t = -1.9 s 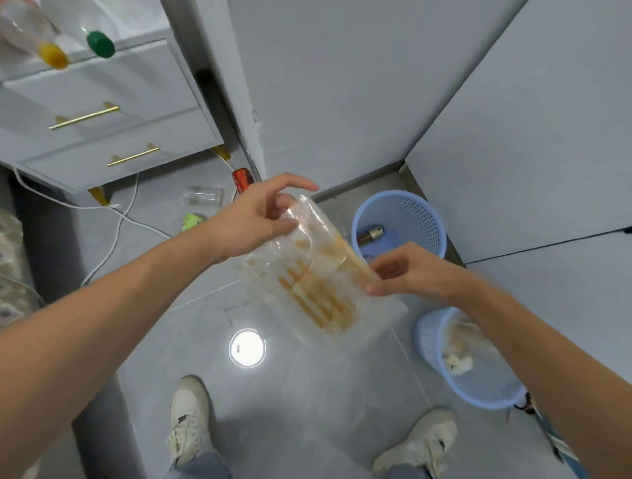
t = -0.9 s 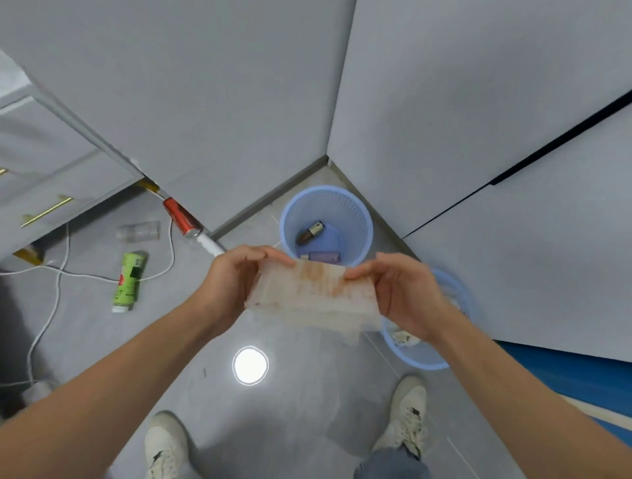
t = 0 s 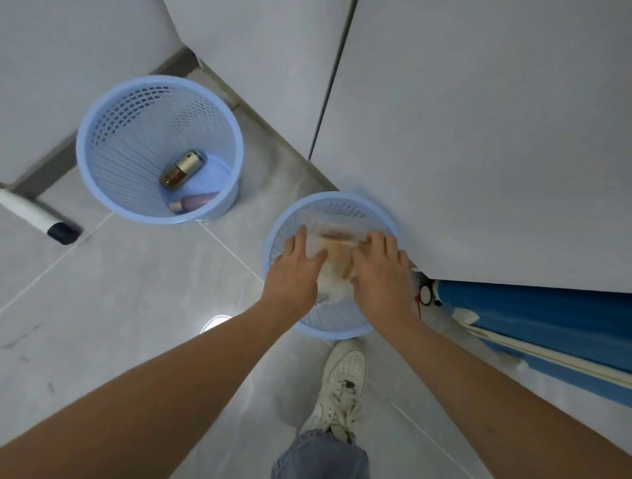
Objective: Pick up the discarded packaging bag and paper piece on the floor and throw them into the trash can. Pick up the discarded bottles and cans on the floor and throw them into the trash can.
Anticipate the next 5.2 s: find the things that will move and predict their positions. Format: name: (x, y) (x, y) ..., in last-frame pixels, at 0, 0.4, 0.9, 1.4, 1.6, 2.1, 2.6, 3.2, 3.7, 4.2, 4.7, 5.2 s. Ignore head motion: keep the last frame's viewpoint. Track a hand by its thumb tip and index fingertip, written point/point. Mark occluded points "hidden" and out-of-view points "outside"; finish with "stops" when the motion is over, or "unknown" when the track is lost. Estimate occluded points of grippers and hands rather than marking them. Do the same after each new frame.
clear stained plastic packaging bag: (336, 255) (333, 248) (334, 246) (361, 248) stops
lime green bottle with white cap: outside outside outside outside outside outside outside outside (165, 163) (155, 142) stops
white bottle with black cap: (36, 216) (36, 216) (36, 216) (36, 216) (36, 216) (36, 216) (29, 228) (98, 146) (192, 167) (180, 146) stops
left hand: (320, 289)/(325, 249) (312, 303)/(321, 267) (325, 284)/(322, 269) (3, 349)/(51, 317) outside outside outside outside (163, 182)/(157, 153) outside outside outside
right hand: (361, 280)/(359, 261) (345, 279)/(337, 259) (349, 278)/(340, 267) (141, 273)/(124, 266) outside outside (35, 250)/(49, 238) (90, 161)/(94, 134) (190, 172)/(191, 168) outside outside outside

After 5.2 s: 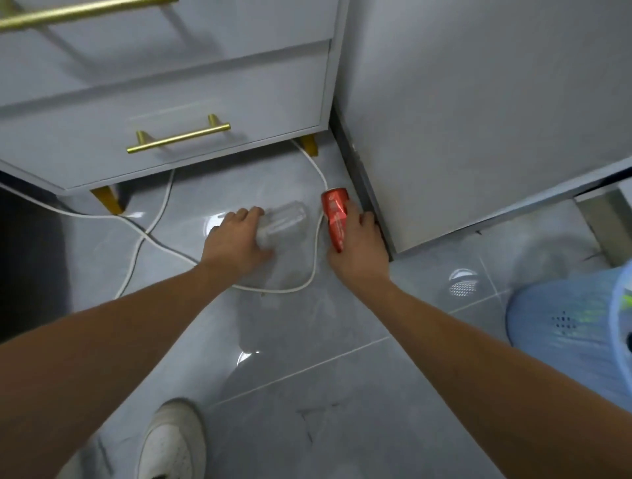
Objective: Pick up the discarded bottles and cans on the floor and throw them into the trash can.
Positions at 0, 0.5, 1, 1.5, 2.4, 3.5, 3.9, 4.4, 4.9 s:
clear plastic jar: (281, 224) (490, 382) outside outside hidden hidden hidden hidden hidden
red soda can: (338, 217) (519, 369) outside outside hidden hidden hidden outside outside
left hand: (271, 250)/(261, 215) (537, 437)/(464, 337) outside outside unknown
right hand: (331, 246)/(351, 204) (567, 454)/(569, 361) outside outside unknown

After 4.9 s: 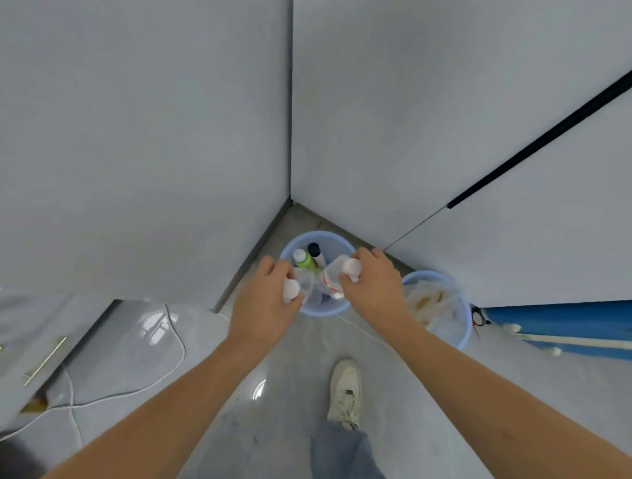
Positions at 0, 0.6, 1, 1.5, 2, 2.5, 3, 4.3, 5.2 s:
small clear bottle with white cap: (300, 283) (305, 279) (319, 280) stops
red-label bottle with yellow cap: outside outside outside outside outside outside outside (307, 246) (297, 271)
green-label bottle with green cap: outside outside outside outside outside outside outside (340, 246) (320, 262)
left hand: (302, 296)/(291, 283) (310, 279)/(303, 270) (291, 286)/(282, 269) outside outside outside outside (310, 243)/(301, 235) (308, 291)/(296, 269)
right hand: (346, 273)/(353, 265) (337, 273)/(342, 264) (308, 271)/(316, 266) outside outside outside (10, 378)/(37, 365) (351, 248)/(361, 247) (316, 291)/(304, 267)

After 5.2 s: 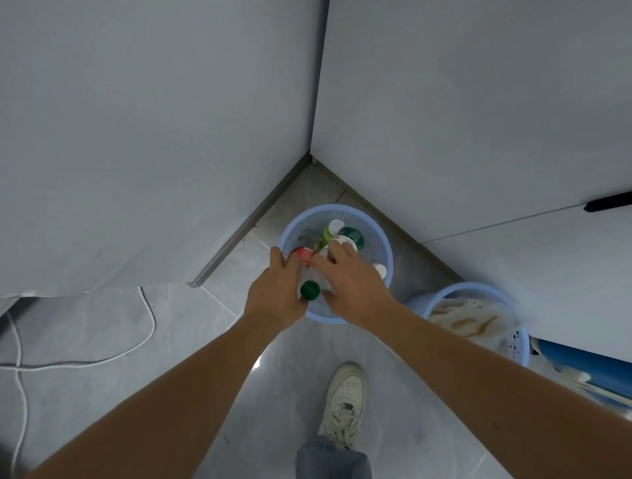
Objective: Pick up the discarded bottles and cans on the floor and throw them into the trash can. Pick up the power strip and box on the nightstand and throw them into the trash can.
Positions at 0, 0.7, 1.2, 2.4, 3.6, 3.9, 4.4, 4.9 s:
power strip box with printed picture: outside outside outside outside outside outside (530, 404) (491, 367)
long white cardboard box: outside outside outside outside outside outside (461, 412) (458, 374)
left hand: (313, 292)/(300, 258) (241, 337)/(227, 287) unknown
right hand: (323, 295)/(312, 259) (272, 331)/(269, 299) unknown

